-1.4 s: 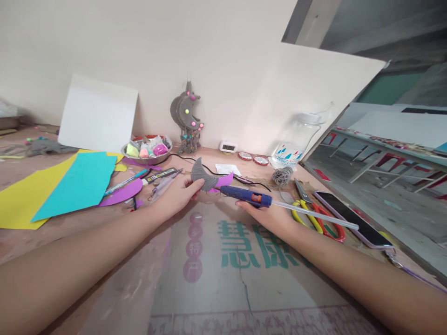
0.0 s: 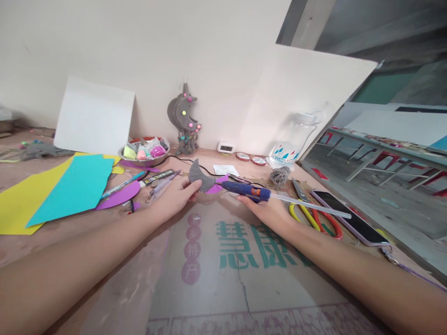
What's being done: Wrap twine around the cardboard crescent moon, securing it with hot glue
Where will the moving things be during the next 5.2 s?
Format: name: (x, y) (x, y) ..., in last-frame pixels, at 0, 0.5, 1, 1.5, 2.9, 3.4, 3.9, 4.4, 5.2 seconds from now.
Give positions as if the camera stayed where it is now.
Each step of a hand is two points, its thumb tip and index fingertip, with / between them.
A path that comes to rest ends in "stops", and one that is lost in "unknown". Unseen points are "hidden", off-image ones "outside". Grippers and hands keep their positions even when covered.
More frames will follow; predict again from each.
blue hot glue gun: (247, 191) (247, 188) (248, 188) (247, 191) (240, 153) (235, 160) (234, 165) (238, 163) (230, 160)
right hand: (238, 195)/(238, 190) (239, 194)/(238, 187) (240, 192)/(240, 186) (239, 196)/(239, 190) (238, 160)/(241, 161) (239, 171)/(246, 165) (241, 167)/(241, 170) (245, 161)/(246, 161) (234, 169)/(236, 165)

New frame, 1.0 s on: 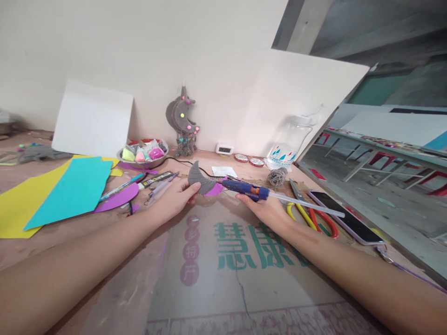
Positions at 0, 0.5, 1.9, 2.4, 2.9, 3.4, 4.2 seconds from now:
blue hot glue gun: (246, 189) (244, 193) (238, 155) (233, 162) (232, 167) (236, 164) (228, 162)
right hand: (238, 194)/(238, 188) (237, 197)/(237, 191) (236, 161)/(239, 163) (237, 172)/(244, 166) (239, 168)/(239, 171) (243, 162)/(244, 163) (233, 171)/(235, 166)

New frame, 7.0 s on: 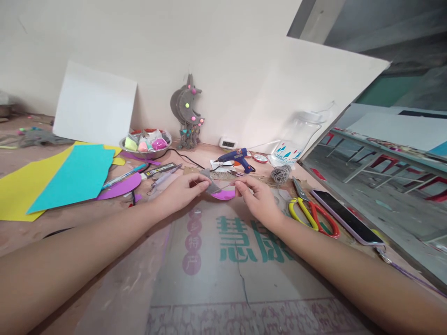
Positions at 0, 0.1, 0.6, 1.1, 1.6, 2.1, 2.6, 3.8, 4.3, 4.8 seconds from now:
purple crescent moon partly wrapped in twine: (215, 189) (217, 187) (215, 187) (213, 181) (215, 174) (217, 178) (220, 180) (213, 176) (215, 185) (214, 185)
loose strand of gray twine: (234, 183) (236, 182) (234, 187) (232, 191) (227, 191) (225, 194) (226, 198) hidden (238, 181) (236, 180)
left hand: (211, 185)/(211, 184) (214, 192)/(212, 183) (212, 185)/(210, 188) (204, 181)/(205, 161) (210, 179)/(208, 179) (213, 183)/(213, 179) (215, 184)/(216, 179) (208, 179)/(207, 178) (211, 187)/(212, 183) (215, 191)/(209, 187)
right hand: (237, 183)/(234, 190) (239, 180)/(237, 189) (238, 187)/(233, 191) (234, 189)/(233, 197) (226, 192)/(218, 187) (220, 198)/(217, 200) (217, 198)/(219, 201) (220, 207)/(218, 197) (241, 180)/(236, 186) (239, 180)/(236, 184)

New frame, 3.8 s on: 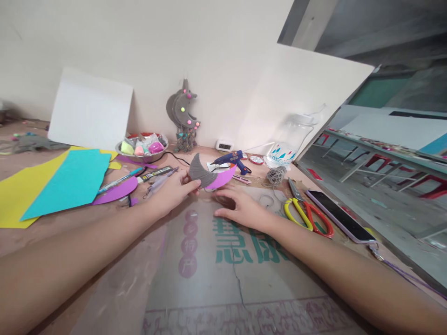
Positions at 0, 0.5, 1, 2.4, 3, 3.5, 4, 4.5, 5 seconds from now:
purple crescent moon partly wrapped in twine: (209, 179) (211, 187) stops
loose strand of gray twine: hidden (234, 183) (232, 182) (230, 184) (224, 189) (225, 190) (225, 190) (224, 192) (225, 188)
left hand: (204, 181)/(203, 180) (206, 189)/(208, 186) (210, 193)/(205, 189) (210, 195)/(206, 190) (210, 195)/(206, 191) (208, 198)/(208, 191) (204, 193)/(209, 189) (202, 184)/(204, 172) (201, 185)/(204, 185)
right hand: (216, 209)/(214, 199) (236, 182)/(231, 188) (234, 182)/(231, 185) (232, 186)/(230, 187) (226, 192)/(222, 190) (226, 191)/(226, 194) (227, 192)/(226, 194) (226, 194)/(224, 196) (228, 189)/(225, 189)

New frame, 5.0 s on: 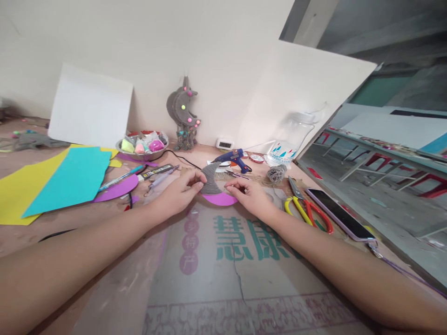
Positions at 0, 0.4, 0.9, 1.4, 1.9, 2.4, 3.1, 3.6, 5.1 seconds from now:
loose strand of gray twine: (226, 186) hidden hidden hidden hidden (203, 179) (204, 181) (201, 177) hidden
left hand: (202, 183)/(205, 183) (199, 181)/(204, 182) (207, 187)/(210, 172) (214, 194)/(214, 198) (216, 192)/(218, 195) (202, 179)/(200, 182) (201, 182)/(207, 184) (202, 175)/(199, 191) (205, 180)/(199, 192)
right hand: (229, 187)/(226, 187) (234, 181)/(233, 176) (221, 192)/(220, 197) (223, 189)/(225, 195) (224, 187)/(226, 194) (225, 186)/(226, 193) (224, 187)/(226, 194) (224, 188)/(225, 193) (227, 189)/(228, 196)

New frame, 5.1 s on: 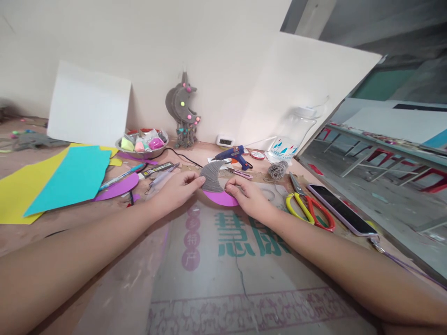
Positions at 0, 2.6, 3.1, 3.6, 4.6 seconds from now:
left hand: (206, 178)/(200, 190) (207, 178)/(200, 190) (206, 179)/(200, 190) (206, 178)/(201, 188) (213, 187)/(202, 196)

